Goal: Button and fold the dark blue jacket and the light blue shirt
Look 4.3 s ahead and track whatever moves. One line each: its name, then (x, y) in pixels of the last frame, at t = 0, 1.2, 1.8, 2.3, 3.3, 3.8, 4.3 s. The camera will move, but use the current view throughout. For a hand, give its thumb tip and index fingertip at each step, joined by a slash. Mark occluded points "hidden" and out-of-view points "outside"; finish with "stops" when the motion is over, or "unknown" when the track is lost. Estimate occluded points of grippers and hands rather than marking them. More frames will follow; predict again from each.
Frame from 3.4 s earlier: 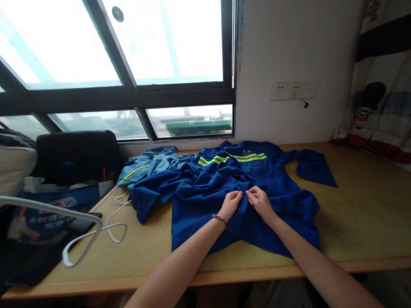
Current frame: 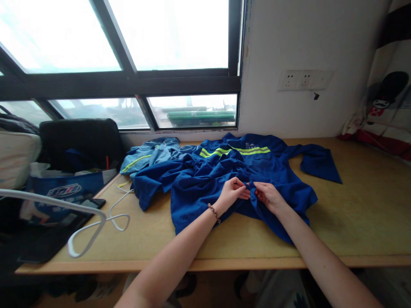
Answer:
dark blue jacket: (241, 177) (242, 177) (242, 175) (241, 174) (243, 184) (246, 208) (250, 223)
left hand: (249, 186)/(243, 187) (244, 189)/(240, 186) (245, 190)/(246, 189) (248, 193)/(249, 187) (186, 229)/(193, 216) (129, 289)/(147, 266) outside/(200, 303)
right hand: (253, 184)/(249, 185) (245, 190)/(249, 193) (247, 187)/(251, 194) (248, 186)/(253, 194) (307, 241)/(302, 228) unknown

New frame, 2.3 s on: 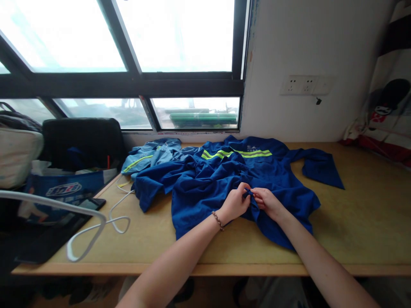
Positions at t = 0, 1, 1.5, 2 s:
dark blue jacket: (244, 178) (245, 188) (249, 213) (253, 228)
left hand: (250, 198)/(251, 191) (187, 233)/(195, 219) (129, 294)/(147, 270) outside
right hand: (251, 190)/(256, 198) (310, 249)/(306, 235) unknown

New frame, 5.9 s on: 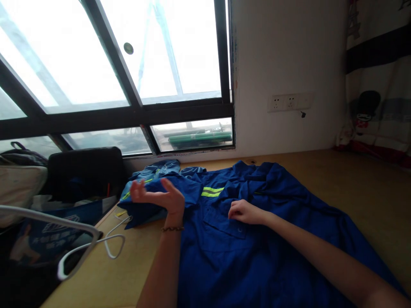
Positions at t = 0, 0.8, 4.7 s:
left hand: (160, 180)/(155, 176) (218, 186)/(218, 188) (212, 193)/(207, 186)
right hand: (232, 222)/(227, 223) (298, 175)/(291, 175) (305, 214)/(305, 215)

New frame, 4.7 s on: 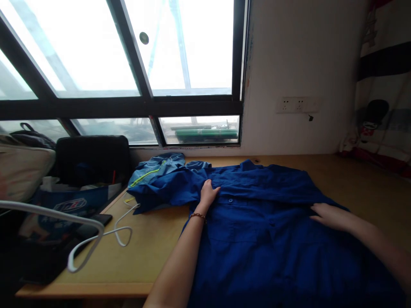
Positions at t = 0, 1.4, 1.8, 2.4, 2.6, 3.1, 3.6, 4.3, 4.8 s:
dark blue jacket: (263, 227) (270, 232) (272, 228) (270, 224) (270, 223) (268, 224) (259, 206) (273, 225) (272, 208)
left hand: (218, 186)/(213, 179) (232, 191)/(231, 185) (222, 176)/(221, 171) (228, 169)/(223, 163) (244, 176)/(238, 169) (221, 176)/(209, 173) unknown

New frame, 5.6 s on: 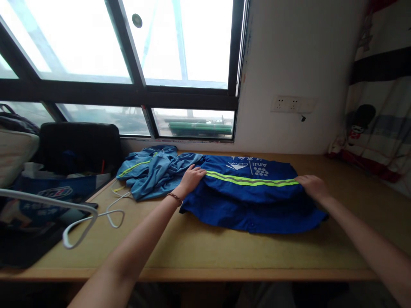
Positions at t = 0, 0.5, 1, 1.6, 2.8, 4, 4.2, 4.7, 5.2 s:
dark blue jacket: (252, 190) (247, 203) (244, 210) (270, 241) (309, 222) (291, 195) stops
light blue shirt: (157, 172) (157, 172) (157, 172) (157, 172) (157, 172) (157, 172) (157, 173) (174, 178) (204, 200)
left hand: (202, 175)/(208, 174) (181, 213)/(197, 204) (191, 227)/(201, 209) (217, 191)/(222, 182) (227, 206)/(230, 203) (214, 195)/(217, 192) (198, 187)/(192, 179) (222, 208)/(229, 201) (219, 193)/(222, 187)
right hand: (303, 182)/(295, 180) (325, 226)/(308, 217) (316, 244)/(302, 221) (314, 296)/(303, 259) (289, 205)/(289, 193) unknown

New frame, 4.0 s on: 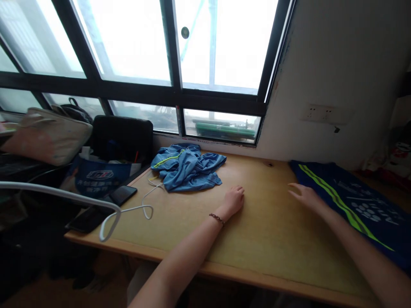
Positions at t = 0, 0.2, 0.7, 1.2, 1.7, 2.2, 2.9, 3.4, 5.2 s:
light blue shirt: (186, 168) (187, 167) (203, 175) (230, 199) (240, 216) (252, 224) (244, 224) (241, 227) (248, 227)
left hand: (243, 196)/(246, 193) (227, 186)/(222, 177) (252, 209)/(258, 204) (253, 194)/(255, 189) (233, 186)/(222, 179) (244, 196)/(241, 186) (227, 188)/(227, 180) (244, 190)/(236, 184) (244, 199)/(240, 188)

